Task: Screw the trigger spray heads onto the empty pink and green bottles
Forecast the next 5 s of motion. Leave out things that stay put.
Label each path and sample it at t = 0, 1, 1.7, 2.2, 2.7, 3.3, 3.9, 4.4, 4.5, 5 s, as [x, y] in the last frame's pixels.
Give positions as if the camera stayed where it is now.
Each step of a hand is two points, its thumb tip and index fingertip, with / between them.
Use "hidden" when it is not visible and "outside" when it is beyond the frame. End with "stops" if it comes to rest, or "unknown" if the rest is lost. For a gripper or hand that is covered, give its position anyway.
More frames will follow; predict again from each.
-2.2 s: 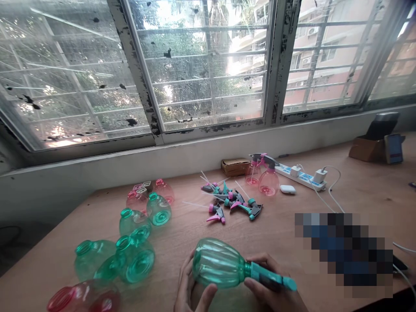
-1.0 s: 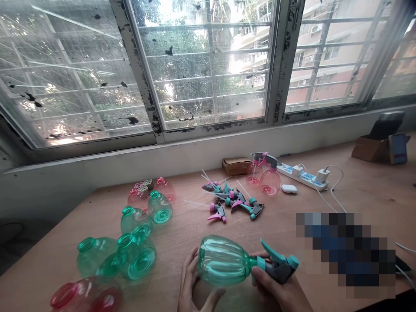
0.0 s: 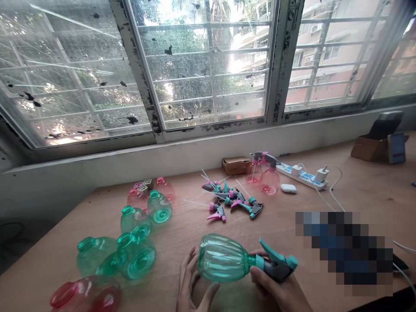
green plastic bottle: [224, 258] [222, 259] [222, 261] [223, 260] [224, 258] [222, 260] [218, 261] [220, 262] [218, 266] [218, 268]
teal and grey trigger spray head: [277, 264] [274, 266] [275, 271] [278, 267] [278, 264] [276, 268] [270, 277] [274, 270] [271, 280] [273, 284]
left hand: [215, 279]/[200, 254] [215, 277]/[200, 254] [216, 278]/[199, 253] [214, 277]/[201, 252] [214, 277]/[200, 252] [212, 277]/[199, 253] [208, 274]/[196, 251] [213, 277]/[198, 252] [208, 273]/[195, 252] [206, 278]/[196, 255]
right hand: [251, 267]/[249, 257] [250, 269]/[248, 260] [248, 271]/[247, 259] [251, 270]/[247, 259] [252, 267]/[248, 257] [250, 271]/[247, 260] [245, 277]/[244, 262] [249, 274]/[246, 263] [245, 282]/[245, 269] [247, 284]/[245, 269]

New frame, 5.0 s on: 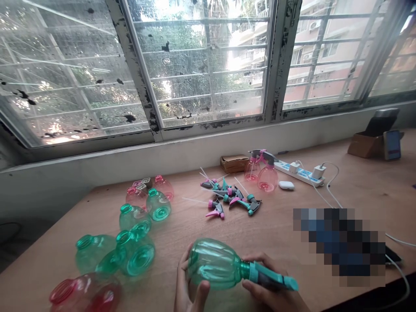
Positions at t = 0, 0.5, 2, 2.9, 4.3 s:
teal and grey trigger spray head: [270, 277] [269, 274] [275, 265] [269, 276] [278, 259]
left hand: [205, 273]/[195, 251] [209, 274]/[195, 248] [217, 275]/[200, 251] [207, 274]/[195, 253] [213, 278]/[203, 255]
right hand: [244, 279]/[243, 264] [243, 275]/[242, 260] [249, 269]/[244, 254] [246, 280]/[243, 265] [256, 262]/[258, 284]

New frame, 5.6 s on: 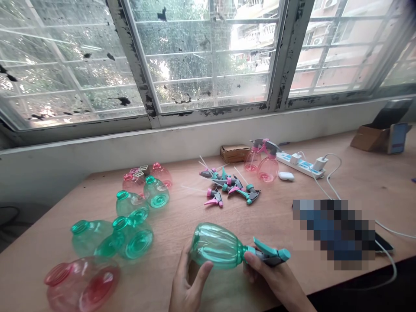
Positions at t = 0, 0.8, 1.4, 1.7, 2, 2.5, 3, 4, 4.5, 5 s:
green plastic bottle: [218, 245] [213, 245] [213, 253] [216, 248] [241, 239] [246, 163] [244, 172] [245, 169] stops
teal and grey trigger spray head: [268, 255] [264, 268] [264, 265] [267, 252] [283, 221] [247, 141] [246, 150] stops
green plastic bottle: [133, 237] [133, 237] [133, 237] [133, 237] [133, 237] [133, 237] [133, 237] [196, 243] [199, 244] [196, 251]
teal and grey trigger spray head: [248, 194] [248, 194] [248, 194] [248, 194] [248, 194] [248, 194] [248, 194] [253, 192] [296, 250] [293, 232]
left hand: [209, 257]/[198, 237] [196, 259]/[192, 239] [197, 253]/[198, 241] [196, 253]/[195, 235] [214, 262]/[217, 245] [230, 281]/[229, 263] [221, 280]/[230, 273] [206, 257]/[176, 235] [196, 262]/[177, 239] [169, 256]/[182, 244]
right hand: [246, 251]/[248, 272] [236, 268]/[240, 266] [240, 269]/[245, 279] [243, 248]/[256, 276] [269, 219]/[272, 229] [241, 146]/[252, 149] [239, 151]/[256, 150] [252, 196]/[261, 180] [315, 235]/[277, 239] [278, 231]/[282, 238]

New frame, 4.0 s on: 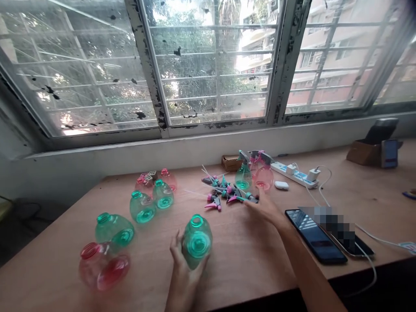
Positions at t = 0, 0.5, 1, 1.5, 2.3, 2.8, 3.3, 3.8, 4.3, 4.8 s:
green plastic bottle: [197, 240] [199, 240] [197, 247] [211, 250] [216, 243] [216, 241] [218, 242] [217, 239] [218, 240] [218, 243]
teal and grey trigger spray head: [250, 198] [283, 248] [283, 234] [257, 245] [260, 244] stops
left hand: [205, 249]/[181, 231] [196, 249]/[181, 233] [175, 244]/[185, 238] [189, 243]/[192, 233] [205, 249]/[195, 231] [204, 246]/[197, 235] [213, 251]/[200, 234] [209, 247]/[201, 233] [211, 249]/[203, 232] [205, 245]/[203, 237]
right hand: [248, 200]/[257, 187] [295, 233]/[265, 236] [267, 230]/[271, 238] [242, 243]/[238, 240] [237, 244]/[240, 243] [237, 243]/[240, 243] [239, 242]/[244, 243] stops

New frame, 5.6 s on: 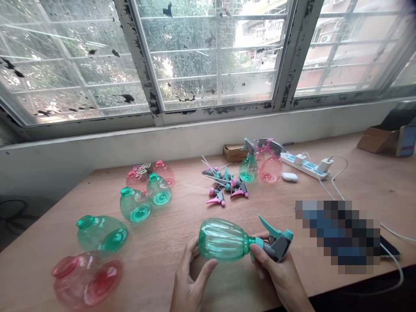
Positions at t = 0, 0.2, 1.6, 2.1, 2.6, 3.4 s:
green plastic bottle: [225, 240] [222, 241] [215, 244] [215, 243] [217, 242] [217, 240]
teal and grey trigger spray head: [275, 242] [273, 246] [269, 253] [267, 254] [270, 255] [270, 252]
left hand: [213, 256]/[206, 237] [212, 257]/[201, 237] [208, 256]/[196, 238] [209, 255]/[197, 236] stops
right hand: [252, 244]/[253, 244] [247, 249]/[249, 240] [245, 256]/[245, 245] stops

